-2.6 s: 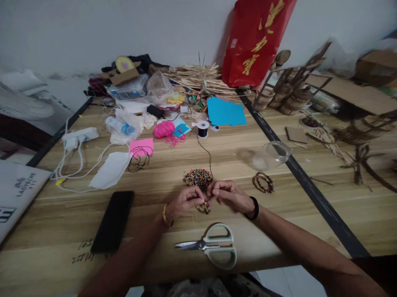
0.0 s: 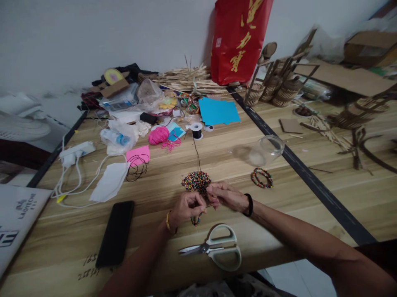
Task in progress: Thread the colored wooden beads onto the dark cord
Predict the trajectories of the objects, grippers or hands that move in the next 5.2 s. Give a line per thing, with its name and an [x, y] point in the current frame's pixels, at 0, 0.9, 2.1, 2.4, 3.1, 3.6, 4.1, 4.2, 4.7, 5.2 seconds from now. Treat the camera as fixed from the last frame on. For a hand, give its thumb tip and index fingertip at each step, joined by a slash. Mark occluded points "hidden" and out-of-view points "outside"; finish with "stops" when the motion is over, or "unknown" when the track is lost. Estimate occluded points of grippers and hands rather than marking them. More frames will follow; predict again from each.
multicolored wooden bead bracelet: [195, 218] [197, 211] [199, 210] [199, 211] [200, 212] [199, 214] stops
left hand: [207, 209]/[201, 209] [205, 200]/[201, 202] [205, 201]/[204, 200] [206, 203]/[204, 202] [205, 203]/[204, 201] [206, 204]/[202, 201] [206, 204]/[203, 201] [206, 204]/[203, 202] [206, 207]/[207, 206] [206, 210]/[203, 209]
right hand: [208, 188]/[215, 199] [206, 202]/[202, 204] [208, 200]/[206, 203] [208, 200]/[207, 205] [208, 200]/[204, 198] [207, 207]/[203, 206] [208, 205]/[206, 207] [209, 205]/[207, 207] [208, 206]/[207, 209] [205, 206]/[209, 209]

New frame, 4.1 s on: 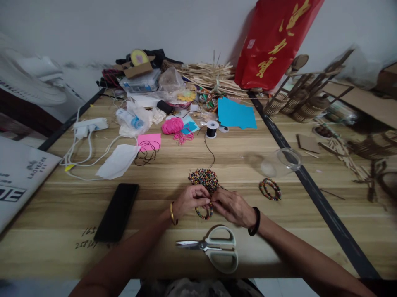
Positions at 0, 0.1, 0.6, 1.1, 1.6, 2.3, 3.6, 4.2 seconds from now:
left hand: [213, 202]/[208, 199] [213, 202]/[209, 200] [213, 205]/[212, 205] [213, 208]/[208, 207] [213, 207]/[208, 206] [213, 206]/[209, 206] [212, 206]/[207, 207] [211, 204]/[208, 199]

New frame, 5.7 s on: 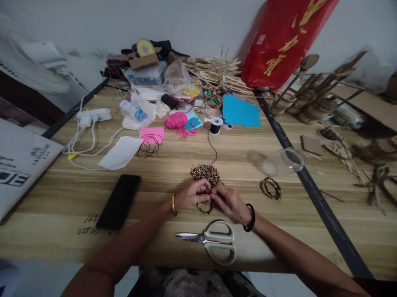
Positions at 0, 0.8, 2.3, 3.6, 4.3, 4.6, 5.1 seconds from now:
multicolored wooden bead bracelet: [205, 206] [205, 207] [206, 204] [199, 197] [196, 191] [195, 189] [192, 185]
white-handled scissors: [207, 239] [207, 239] [207, 239] [207, 239] [209, 232] [221, 200] [228, 191]
left hand: [214, 199]/[209, 194] [214, 203]/[208, 201] [212, 205]/[211, 200] [205, 193]/[202, 189] [203, 186]/[202, 183] [203, 185]/[201, 181] [200, 182]/[198, 177]
right hand: [212, 196]/[213, 199] [212, 199]/[213, 203] [216, 201]/[214, 203] [213, 247]/[207, 230] [225, 243]/[208, 230] [229, 215]/[214, 197] [236, 207]/[223, 191]

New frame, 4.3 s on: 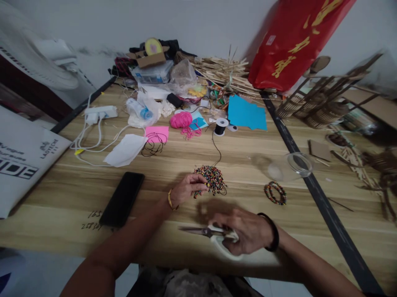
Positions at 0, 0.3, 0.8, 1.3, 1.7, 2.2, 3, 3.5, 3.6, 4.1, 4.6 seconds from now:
multicolored wooden bead bracelet: [200, 192] [199, 190] [195, 185] [196, 186] stops
white-handled scissors: [212, 234] [225, 203] [232, 193] [229, 192] [226, 192] stops
right hand: [228, 246]/[211, 232] [233, 219]/[218, 199] [241, 211]/[227, 193] [234, 206]/[224, 193] [231, 207]/[221, 193] [230, 208]/[220, 193] [229, 205]/[220, 193] [229, 206]/[220, 193] [228, 206]/[219, 193] [227, 204]/[219, 193] [224, 201]/[220, 195]

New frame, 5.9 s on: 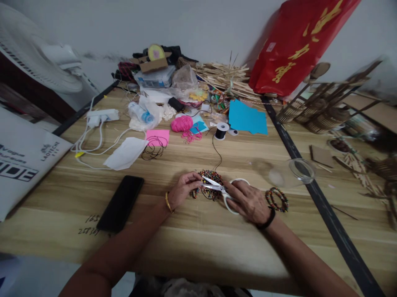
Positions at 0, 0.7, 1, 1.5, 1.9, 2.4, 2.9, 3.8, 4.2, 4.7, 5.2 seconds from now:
multicolored wooden bead bracelet: [196, 191] [196, 191] [196, 192] [196, 193] [196, 193] [196, 193] [197, 191] [203, 192] [211, 200] [214, 201] [237, 192]
white-handled scissors: [225, 191] [225, 190] [225, 189] [224, 191] [223, 192] [223, 192] [224, 197] [210, 217] stops
left hand: [203, 183]/[201, 181] [204, 184]/[202, 181] [205, 186]/[204, 183] [205, 188]/[205, 184] [205, 188]/[205, 185] [205, 187]/[205, 184] [203, 183]/[201, 179] [208, 188]/[208, 183] [214, 200]/[216, 191] [214, 200]/[217, 192] [208, 190]/[211, 187]
right hand: [228, 198]/[222, 183] [229, 196]/[223, 182] [228, 197]/[223, 184] [228, 198]/[222, 186] [226, 200]/[221, 187] [226, 200]/[220, 186] [228, 205]/[222, 190] [216, 213]/[216, 208] [215, 206]/[214, 199] [219, 203]/[215, 203] [245, 194]/[245, 194]

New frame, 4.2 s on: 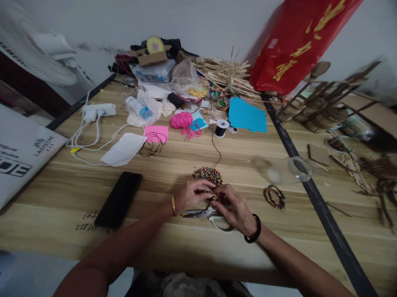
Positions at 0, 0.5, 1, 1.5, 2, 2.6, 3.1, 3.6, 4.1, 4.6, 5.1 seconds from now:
multicolored wooden bead bracelet: [211, 197] [214, 198] [237, 189] [273, 195] stops
white-handled scissors: [210, 214] [210, 214] [210, 214] [210, 214] [210, 214] [210, 213] [214, 217] [231, 221] stops
left hand: [213, 197]/[215, 188] [213, 197]/[217, 189] [208, 187]/[210, 184] [207, 186]/[210, 184] [206, 183]/[208, 182] [200, 175]/[201, 176] [190, 198]/[190, 200] [180, 209]/[181, 212] [181, 209]/[180, 215] [175, 178]/[175, 181] [166, 162]/[171, 158]
right hand: [214, 202]/[214, 195] [218, 200]/[214, 200] [244, 191]/[244, 191] [279, 195]/[282, 197] [275, 194]/[276, 197] [218, 219]/[206, 208] [223, 220]/[207, 210] [244, 226]/[227, 213] [232, 219]/[230, 215] [208, 194]/[211, 196] [200, 183]/[203, 182]

